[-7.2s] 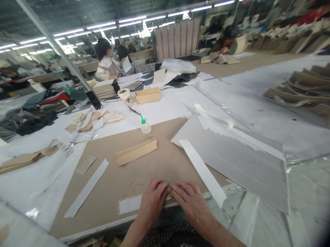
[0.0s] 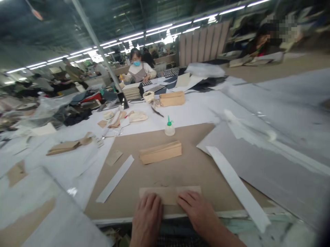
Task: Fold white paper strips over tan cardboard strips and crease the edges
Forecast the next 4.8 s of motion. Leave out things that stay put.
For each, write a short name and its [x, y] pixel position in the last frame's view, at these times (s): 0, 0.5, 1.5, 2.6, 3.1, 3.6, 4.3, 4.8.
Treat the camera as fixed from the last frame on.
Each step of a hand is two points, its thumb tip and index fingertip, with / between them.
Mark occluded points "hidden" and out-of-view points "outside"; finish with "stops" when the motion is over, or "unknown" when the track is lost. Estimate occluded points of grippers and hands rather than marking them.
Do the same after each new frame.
tan cardboard strip: [170, 195] [183, 197] [175, 192] stops
white paper strip: [237, 185] [237, 185] [248, 180] [213, 194] outside [185, 230] [176, 197] [178, 197]
left hand: [161, 203]/[165, 198] [184, 198]/[186, 197] [231, 173]/[232, 177] [217, 184]/[211, 184] unknown
right hand: [193, 206]/[181, 200] [228, 210]/[214, 206] [284, 200]/[265, 190] [213, 175]/[208, 169] [223, 224]/[193, 199] [205, 223]/[202, 229] [203, 198]/[206, 202] [203, 198]/[206, 202]

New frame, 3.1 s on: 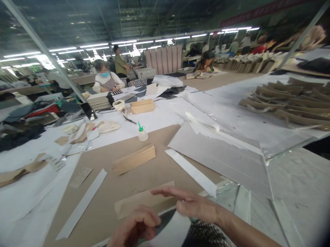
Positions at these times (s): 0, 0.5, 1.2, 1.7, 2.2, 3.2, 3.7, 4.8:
tan cardboard strip: [144, 200] [144, 200] [144, 200] [144, 200] [144, 200] [144, 200] [145, 193] [144, 194]
white paper strip: [173, 232] [154, 226] [149, 199] [150, 199] [146, 198] [147, 197] [146, 199] [144, 201]
right hand: [176, 201]/[157, 192] [170, 211]/[171, 218] [171, 191]/[174, 193] [172, 191]/[174, 193] [168, 188]/[174, 192] [167, 188]/[174, 191] [172, 189]/[165, 190] [187, 197]/[174, 193]

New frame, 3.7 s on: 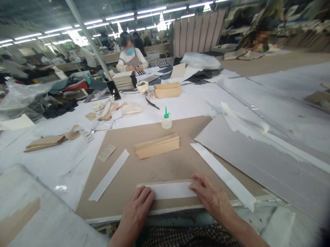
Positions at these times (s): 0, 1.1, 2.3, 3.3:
left hand: [145, 200]/[155, 194] [192, 200]/[194, 195] [191, 196]/[193, 190] [171, 199]/[178, 197]
right hand: [199, 189]/[190, 187] [217, 203]/[202, 194] [215, 201]/[201, 193] [207, 195]/[199, 188]

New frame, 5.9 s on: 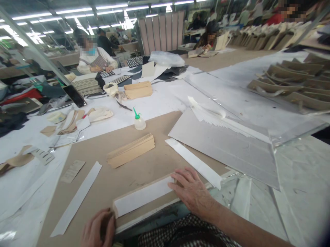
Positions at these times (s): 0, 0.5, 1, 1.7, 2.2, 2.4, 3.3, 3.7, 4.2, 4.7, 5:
right hand: [178, 190]/[170, 186] [184, 183]/[173, 184] [190, 186]/[177, 184] [189, 183]/[174, 183] [184, 184]/[174, 183] [183, 188]/[174, 184] [179, 188]/[174, 190] [181, 188]/[175, 191] [182, 180]/[173, 180] [181, 182]/[173, 180] [184, 178]/[175, 177]

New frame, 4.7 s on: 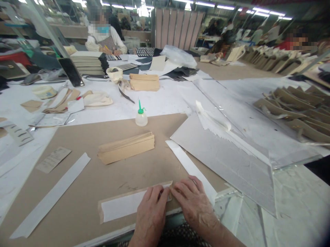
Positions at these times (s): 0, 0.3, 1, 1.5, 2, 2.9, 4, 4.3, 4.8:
white paper strip: [135, 203] [135, 203] [134, 203] [134, 203] [134, 204] [134, 204] [138, 199] stops
left hand: [163, 198]/[170, 190] [163, 197]/[169, 188] [162, 198]/[169, 186] [163, 196]/[167, 189] [164, 196]/[167, 189] [163, 196]/[167, 188] [97, 214]/[97, 189] [93, 214]/[99, 190] [96, 221]/[100, 219]
right hand: [179, 194]/[170, 190] [183, 190]/[173, 187] [176, 189]/[170, 186] [186, 190]/[174, 185] [181, 193]/[170, 190] [177, 196]/[168, 191] [122, 219]/[110, 219] [122, 218]/[111, 221] [119, 221]/[104, 222]

